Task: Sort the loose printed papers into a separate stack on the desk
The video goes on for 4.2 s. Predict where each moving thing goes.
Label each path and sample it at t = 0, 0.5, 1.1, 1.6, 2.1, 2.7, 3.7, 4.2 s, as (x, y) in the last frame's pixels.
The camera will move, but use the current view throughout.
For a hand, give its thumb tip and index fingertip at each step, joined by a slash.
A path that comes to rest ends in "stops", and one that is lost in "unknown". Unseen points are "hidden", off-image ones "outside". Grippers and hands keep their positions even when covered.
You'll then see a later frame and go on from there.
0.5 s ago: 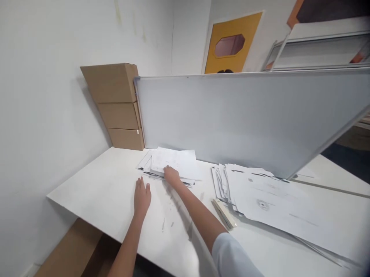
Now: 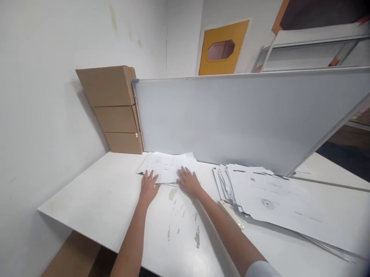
white printed sheet with text: (171, 167) (172, 169) (173, 168) (175, 165) (179, 162) stops
white printed sheet with round emblem: (289, 204) (289, 204) (289, 204) (289, 204) (289, 204) (335, 226) outside outside
left hand: (159, 183)/(158, 175) (154, 174)/(147, 168) (149, 166)/(143, 162) (152, 166)/(148, 162) (153, 164)/(152, 161) (164, 180)/(165, 175) (283, 229)/(298, 225) (296, 229)/(305, 222)
right hand: (177, 179)/(178, 170) (191, 175)/(191, 171) (195, 173)/(198, 171) (188, 174)/(192, 168) (188, 168)/(194, 164) (296, 221)/(303, 214) outside outside

